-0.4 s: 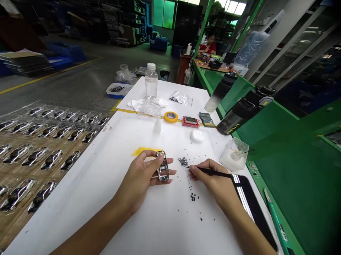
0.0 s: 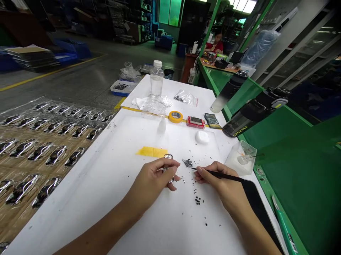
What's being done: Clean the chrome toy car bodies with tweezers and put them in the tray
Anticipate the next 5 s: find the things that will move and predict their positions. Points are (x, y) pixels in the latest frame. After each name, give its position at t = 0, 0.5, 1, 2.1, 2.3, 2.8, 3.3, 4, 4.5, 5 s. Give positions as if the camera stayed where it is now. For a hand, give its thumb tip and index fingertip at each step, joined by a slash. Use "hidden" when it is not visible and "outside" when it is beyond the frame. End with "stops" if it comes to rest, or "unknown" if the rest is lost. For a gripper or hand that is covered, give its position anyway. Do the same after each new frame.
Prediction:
chrome toy car body: (169, 169) (168, 169) (177, 173) (174, 180) (173, 179) (175, 170) (176, 170) (176, 169) (173, 172) (181, 216)
black tweezers: (218, 175) (216, 179) (238, 197) (230, 207) (228, 206) (235, 191) (229, 199) (234, 202) (235, 196) (162, 150)
left hand: (177, 165)/(180, 166) (181, 171)/(182, 177) (185, 170)/(189, 176) (185, 169)/(187, 181) (186, 168)/(188, 182) (187, 179)/(190, 173) (190, 189)/(193, 185) (190, 188)/(190, 180) (194, 192)/(190, 177) (208, 252)/(199, 239)
right hand: (197, 166)/(201, 173) (195, 170)/(200, 177) (205, 182)/(209, 189) (201, 188)/(207, 197) (199, 188)/(205, 196) (212, 180)/(215, 189) (212, 187)/(215, 200) (212, 189)/(215, 199) (219, 187)/(223, 196) (141, 149)/(152, 155)

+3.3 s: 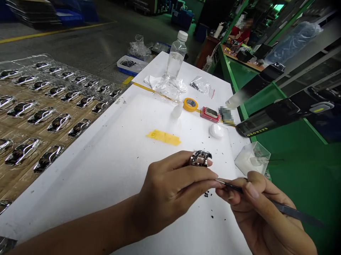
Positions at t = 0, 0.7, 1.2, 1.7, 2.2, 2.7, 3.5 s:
chrome toy car body: (200, 159) (199, 159) (196, 161) (195, 206) (204, 203) (202, 211) (195, 176)
black tweezers: (269, 203) (273, 206) (269, 199) (181, 136) (177, 136) (186, 132) (250, 209)
left hand: (219, 183)/(222, 179) (216, 181)/(216, 173) (222, 187)/(219, 170) (234, 251)/(214, 233) (214, 225)/(220, 223) (209, 218)/(206, 211) (204, 163)/(206, 175)
right hand: (243, 185)/(249, 200) (241, 186)/(245, 198) (247, 186)/(250, 196) (156, 130)/(167, 139) (154, 132)/(162, 140) (163, 130)/(174, 138) (213, 185)/(219, 196)

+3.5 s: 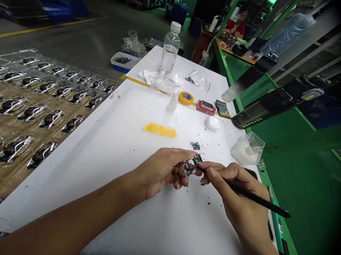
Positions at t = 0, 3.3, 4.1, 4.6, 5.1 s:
chrome toy car body: (191, 165) (198, 171) (197, 171) (200, 169) (213, 174)
black tweezers: (242, 191) (331, 220) (308, 231) (330, 171) hidden
thin metal rod: hidden (254, 159) (241, 167) (284, 148) hidden
left hand: (199, 152)/(201, 164) (201, 159)/(204, 153) (200, 158)/(204, 154) (204, 159)/(205, 160) (216, 166)/(211, 165)
right hand: (208, 171)/(213, 182) (297, 165)/(305, 151) (263, 169)/(280, 158) (312, 141)/(322, 142) unknown

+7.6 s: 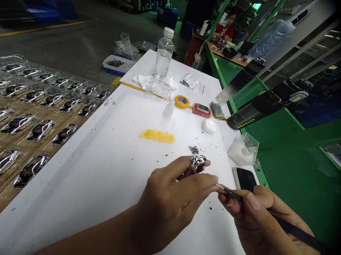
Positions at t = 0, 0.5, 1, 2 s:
chrome toy car body: (197, 165) (186, 209) (187, 188) (190, 153)
black tweezers: (266, 215) (188, 137) (169, 136) (249, 195)
left hand: (211, 187)/(221, 180) (209, 189)/(206, 214) (206, 189)/(210, 206) (190, 152)/(186, 135)
right hand: (243, 198)/(244, 203) (162, 133)/(172, 140) (148, 133)/(156, 140) (219, 177)/(223, 184)

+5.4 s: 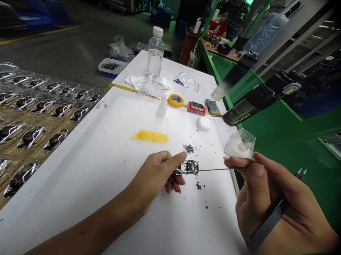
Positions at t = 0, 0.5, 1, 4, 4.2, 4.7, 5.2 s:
chrome toy car body: (186, 168) (189, 161) (186, 155) hidden hidden hidden hidden
chrome toy car body: hidden hidden hidden (149, 134) (180, 145) (173, 157) (175, 160)
black tweezers: (274, 215) (311, 166) (265, 205) (224, 157) (226, 161) (220, 175) (221, 174)
thin metal rod: (218, 169) hidden hidden hidden hidden (257, 141) (257, 141)
left hand: (188, 149)/(178, 170) (192, 154)/(190, 159) (189, 148)/(183, 135) (159, 135)/(161, 124) (183, 142)/(183, 141) (176, 145)/(175, 139) (182, 151)/(188, 157)
right hand: (245, 172)/(261, 160) (319, 149)/(322, 132) (233, 160)/(218, 161) (206, 146)/(204, 151) (207, 151)/(208, 157) (204, 167)/(206, 166) (205, 166)/(206, 165)

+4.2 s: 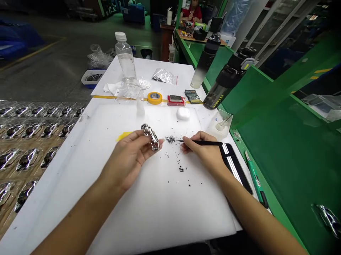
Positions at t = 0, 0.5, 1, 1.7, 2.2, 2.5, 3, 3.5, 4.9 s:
chrome toy car body: (151, 137) (152, 149) (151, 151) (159, 145) (157, 146) (156, 146) (156, 146) (153, 151) hidden
black tweezers: (200, 142) (195, 155) (196, 154) (202, 154) (203, 158) (203, 159) (200, 159) (210, 149) (133, 131)
left hand: (153, 134)/(152, 133) (150, 138)/(153, 133) (155, 142)/(163, 146) (168, 156)/(172, 151) (167, 156)/(171, 149) (166, 157)/(170, 149) (166, 155)/(169, 148) (169, 153)/(168, 145) (190, 200)/(195, 199)
right hand: (183, 137)/(186, 143) (182, 152)/(183, 151) (182, 151)/(183, 150) (188, 150)/(194, 158) (188, 152)/(191, 160) (187, 153)/(190, 160) (186, 154)/(188, 158) (194, 142)/(197, 147) (117, 134)/(131, 138)

